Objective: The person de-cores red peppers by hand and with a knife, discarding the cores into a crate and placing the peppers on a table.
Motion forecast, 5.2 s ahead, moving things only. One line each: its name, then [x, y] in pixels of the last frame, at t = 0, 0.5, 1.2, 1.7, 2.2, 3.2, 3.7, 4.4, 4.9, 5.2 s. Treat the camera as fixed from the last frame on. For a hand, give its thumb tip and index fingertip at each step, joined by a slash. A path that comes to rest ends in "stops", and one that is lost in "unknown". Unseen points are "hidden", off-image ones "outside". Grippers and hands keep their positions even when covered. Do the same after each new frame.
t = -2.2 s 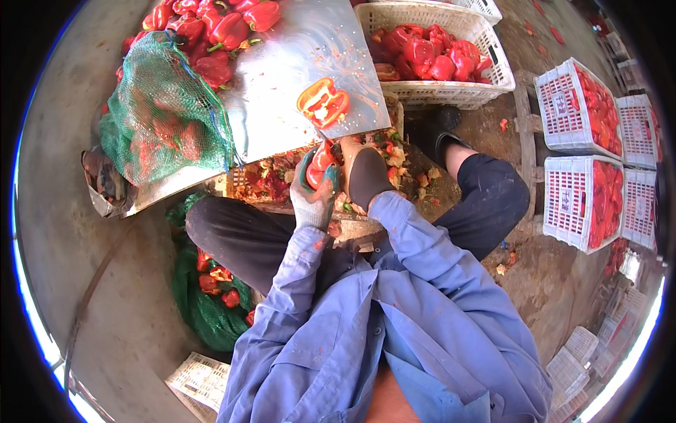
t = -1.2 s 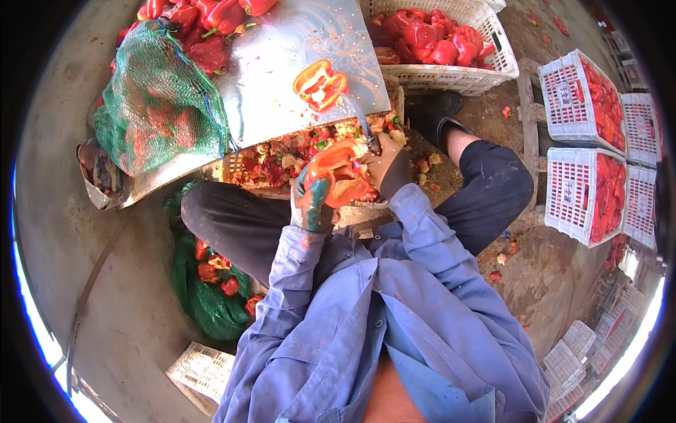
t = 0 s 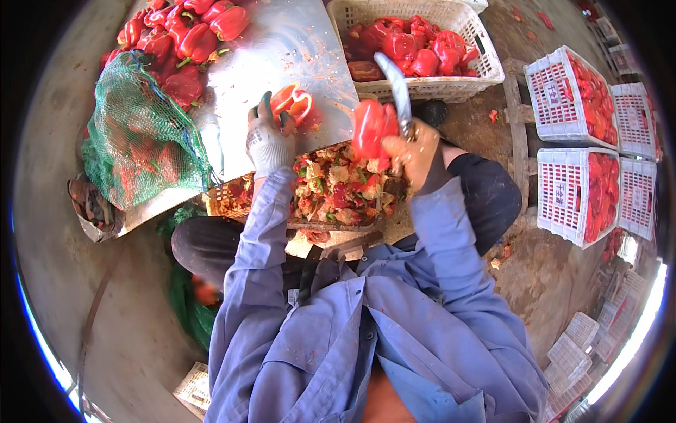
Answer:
curved knife: [399, 95] [333, 106] [309, 125] [344, 133] [352, 114] [456, 65] [353, 107] [345, 128] [330, 103] [329, 98]
red pepper half: [374, 130] [403, 67] stops
red pepper half: [292, 106] [301, 113] [312, 113] [309, 114] [320, 135] [433, 49] hidden hidden hidden hidden
red bell pepper: [184, 87] [184, 87] [184, 87] [184, 87] [184, 87] [184, 87] [184, 87] [184, 82] [249, 104] [292, 100]
left hand: [284, 116]/[267, 95] [284, 125]/[276, 114] [295, 129]/[294, 121] [294, 123]/[291, 118] [303, 164]/[302, 144] [252, 169]/[242, 150] [225, 128]/[209, 109] [209, 86]/[168, 91] [269, 113]/[236, 100] [300, 129]/[273, 98]
right hand: [385, 140]/[387, 136] [320, 125]/[329, 123] [309, 130]/[315, 123] [338, 168]/[338, 162] [338, 112]/[331, 122] [452, 53]/[456, 60] [339, 129]/[344, 124] [333, 144]/[338, 139] [323, 130]/[327, 130] [311, 116]/[314, 106]

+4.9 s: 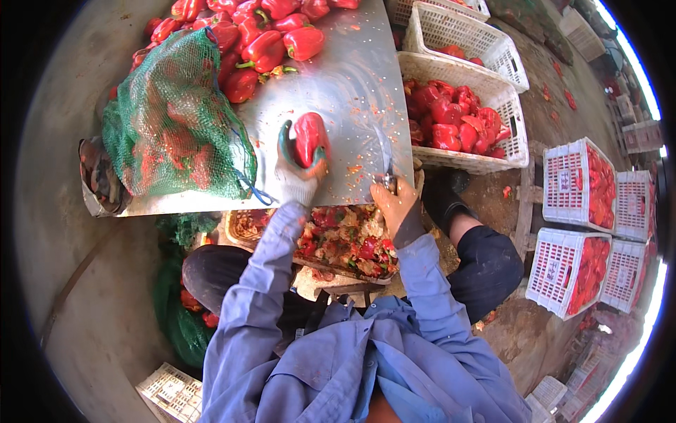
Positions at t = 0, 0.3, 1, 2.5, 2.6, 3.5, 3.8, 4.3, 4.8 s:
curved knife: [386, 161] [387, 156] [391, 196] [364, 156] [362, 154] [366, 205] [349, 199] [367, 202] [371, 228]
red bell pepper: [309, 139] [359, 152] [363, 168] [333, 177] [330, 176] [314, 182] [339, 206] [362, 234] [367, 251]
left hand: [323, 152]/[291, 126] [353, 179]/[336, 141] [349, 194]/[348, 162] [319, 180]/[307, 160] [315, 180]/[303, 160] [296, 184]/[285, 169] [328, 220]/[313, 189] [357, 246]/[348, 215] [363, 262]/[355, 231]
right hand: [374, 186]/[375, 185] [367, 169]/[370, 160] [382, 217]/[392, 208] [359, 182]/[366, 178] [358, 184]/[366, 180] [362, 221]/[373, 214] [341, 210]/[354, 201] [353, 229]/[372, 215] [360, 239]/[378, 231]

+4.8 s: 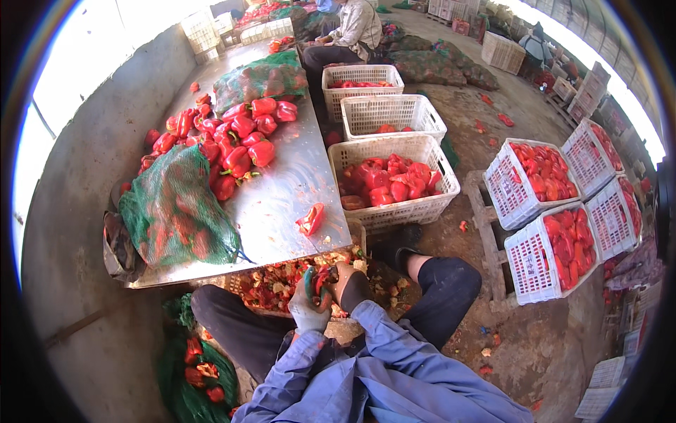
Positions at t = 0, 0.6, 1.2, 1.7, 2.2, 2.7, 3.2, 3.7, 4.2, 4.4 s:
curved knife: [330, 273] [343, 248] [324, 263] [332, 273] [302, 253] [291, 230] [373, 183] [346, 252] [337, 230] [333, 212]
red bell pepper: [320, 280] [312, 287] [308, 295] [296, 293] [289, 267] [283, 258] hidden hidden hidden hidden
red pepper piece: [311, 220] [311, 220] [311, 220] [311, 220] [311, 220] [311, 220] [316, 219] [323, 269] [316, 267] [314, 251]
left hand: [324, 295]/[310, 268] [301, 293]/[300, 279] [304, 303]/[297, 285] [293, 300]/[292, 289] [263, 293]/[271, 277] [264, 292]/[254, 279] [318, 243]/[310, 224] [318, 275]/[324, 271] [306, 291]/[313, 277] [318, 287]/[321, 284]
right hand: [323, 283]/[336, 275] [333, 278]/[333, 274] [323, 290]/[330, 285] [330, 291]/[334, 281] [299, 276]/[304, 271] [291, 258]/[297, 257] [368, 215]/[373, 209] [335, 256]/[333, 257] [324, 250]/[325, 248] [322, 232]/[325, 234]

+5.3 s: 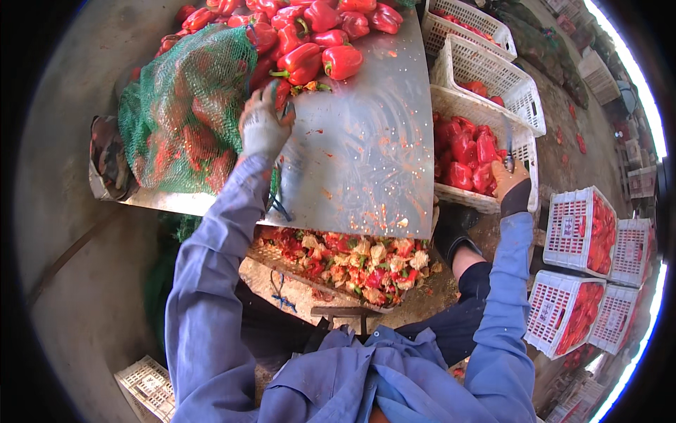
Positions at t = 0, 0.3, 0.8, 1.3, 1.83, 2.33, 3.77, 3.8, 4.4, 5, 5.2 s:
curved knife: [509, 148] [430, 91] [364, 49] [408, 121] [403, 134] [390, 185] [370, 193] [371, 192] [378, 232] [384, 209] [394, 217]
long red bell pepper: [302, 63] [304, 61] [309, 76] [317, 105] [364, 164] [370, 199] [344, 201] [345, 201] [336, 194] [355, 236] [367, 250]
round red bell pepper: [341, 61] [341, 61] [344, 71] [367, 115] [399, 142] stops
red bell pepper with stem: [279, 93] [283, 107] [291, 131] [299, 154] [307, 189] stops
left hand: [290, 110]/[275, 82] [300, 67]/[275, 49] [311, 90]/[293, 75] [305, 104]/[305, 104] [357, 188]/[347, 160] [358, 224]/[355, 197] [328, 223]/[321, 201] [329, 224]/[321, 201] [328, 211]/[322, 195] [334, 263]/[336, 238] [342, 274]/[352, 250]
right hand: [494, 162]/[498, 163] [413, 93]/[423, 98] [348, 65]/[359, 76] [391, 124]/[399, 132] [379, 170]/[384, 168] [389, 220]/[399, 199] [375, 221]/[379, 217] [376, 221]/[380, 218] [376, 256]/[383, 253] [366, 240]/[381, 227] [369, 251]/[384, 230]

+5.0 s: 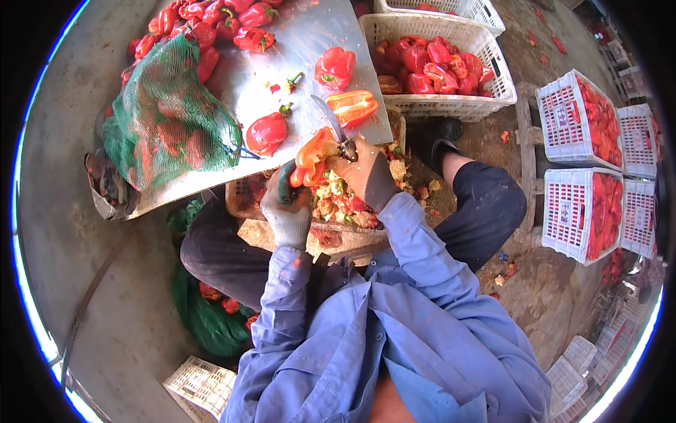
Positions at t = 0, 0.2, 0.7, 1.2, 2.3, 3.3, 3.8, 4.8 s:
curved knife: [336, 127] [348, 131] [355, 147] [361, 159] [382, 156] [377, 164] [366, 165] [378, 129]
long red bell pepper: [314, 158] [330, 168] [330, 184] [342, 194] [329, 205] [337, 206] [346, 209] [297, 151]
left hand: [305, 190]/[296, 164] [314, 197]/[313, 170] [337, 199]/[329, 179] [344, 212]/[337, 192] [328, 221]/[327, 214] [330, 220]/[325, 207] [343, 224]/[335, 205] [294, 170]/[284, 145]
right hand: [327, 159]/[340, 146] [333, 169]/[346, 149] [347, 186]/[361, 170] [351, 191]/[361, 177] [369, 185]/[374, 177] [363, 197]/[372, 196] [356, 192]/[365, 192] [384, 142]/[387, 129]

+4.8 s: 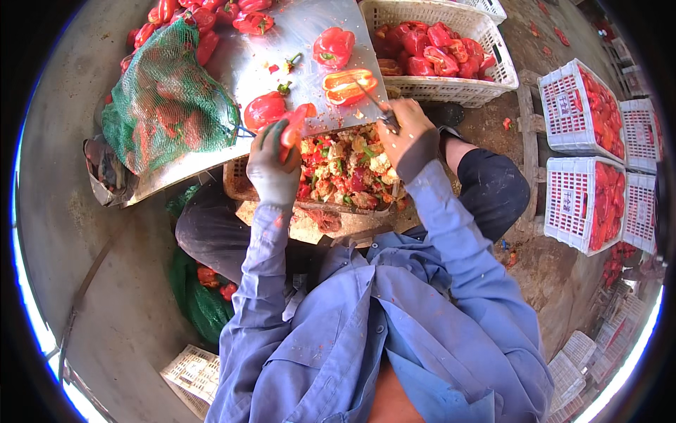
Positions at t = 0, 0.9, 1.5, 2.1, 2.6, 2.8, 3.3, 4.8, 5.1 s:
curved knife: [377, 106] [390, 87] [446, 69] [358, 123] [352, 110] [347, 94] hidden [358, 89] [341, 111]
long red bell pepper: [295, 127] [337, 111] [436, 54] stops
long red pepper half: [350, 87] [360, 124] [466, 50] stops
round red bell pepper: [333, 49] [333, 49] [332, 47] [329, 105] [331, 99] [332, 94] [331, 100] [323, 103] [319, 104]
left hand: [291, 146]/[282, 120] [336, 132]/[327, 110] [344, 50]/[316, 28] [341, 124]/[310, 91] [339, 122]/[312, 86] [339, 119]/[312, 84] [337, 121]/[312, 86] [308, 111]/[303, 96] [311, 112]/[302, 95]
right hand: [383, 119]/[387, 106] [369, 118]/[371, 117] [428, 93]/[429, 93] [359, 140]/[367, 129] [357, 132]/[366, 129] [358, 121]/[366, 122] [345, 128]/[350, 127] [351, 110]/[354, 112] [344, 140]/[354, 128]

